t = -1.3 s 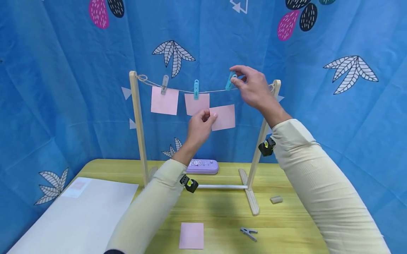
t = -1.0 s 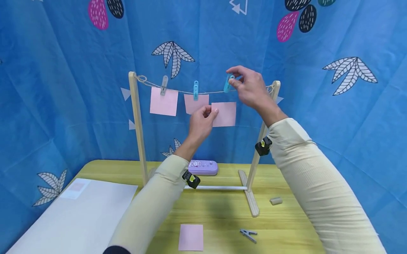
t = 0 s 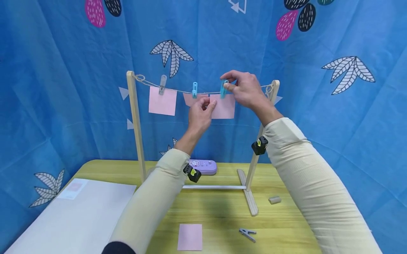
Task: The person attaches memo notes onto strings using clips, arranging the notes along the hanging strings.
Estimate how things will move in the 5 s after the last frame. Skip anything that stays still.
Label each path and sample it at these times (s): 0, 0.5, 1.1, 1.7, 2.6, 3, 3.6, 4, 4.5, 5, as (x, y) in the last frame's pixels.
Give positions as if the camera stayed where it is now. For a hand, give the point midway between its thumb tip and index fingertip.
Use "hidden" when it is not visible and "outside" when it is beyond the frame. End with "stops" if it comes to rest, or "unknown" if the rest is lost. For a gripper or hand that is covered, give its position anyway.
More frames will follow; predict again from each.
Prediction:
left hand: (216, 101) (216, 101) (215, 108) (206, 126) (198, 152) (197, 163) (197, 179) (197, 191) (196, 206) (191, 223)
right hand: (225, 81) (225, 83) (229, 82) (233, 99) (232, 142) (236, 157) (239, 180) (236, 200) (239, 215) (243, 225)

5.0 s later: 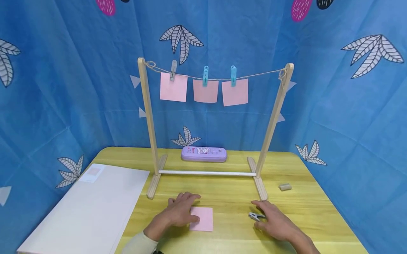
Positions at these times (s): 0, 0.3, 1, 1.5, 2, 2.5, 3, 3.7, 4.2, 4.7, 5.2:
pink memo note: (202, 219) (201, 218) (202, 218) (201, 216) (205, 201) (212, 187) (222, 165) (233, 142) (239, 131) (245, 121) (256, 110)
gray clothespin: (257, 217) (257, 216) (257, 216) (257, 210) (260, 187) (268, 166) (277, 141) (273, 114) (274, 101) (274, 80) (274, 72)
left hand: (202, 207) (199, 212) (197, 217) (199, 212) (202, 198) (207, 184) (214, 163) (225, 142) (231, 130) (238, 119) (248, 107)
right hand: (252, 211) (256, 217) (257, 218) (256, 209) (258, 186) (267, 163) (280, 140) (277, 114) (276, 98) (273, 77) (273, 66)

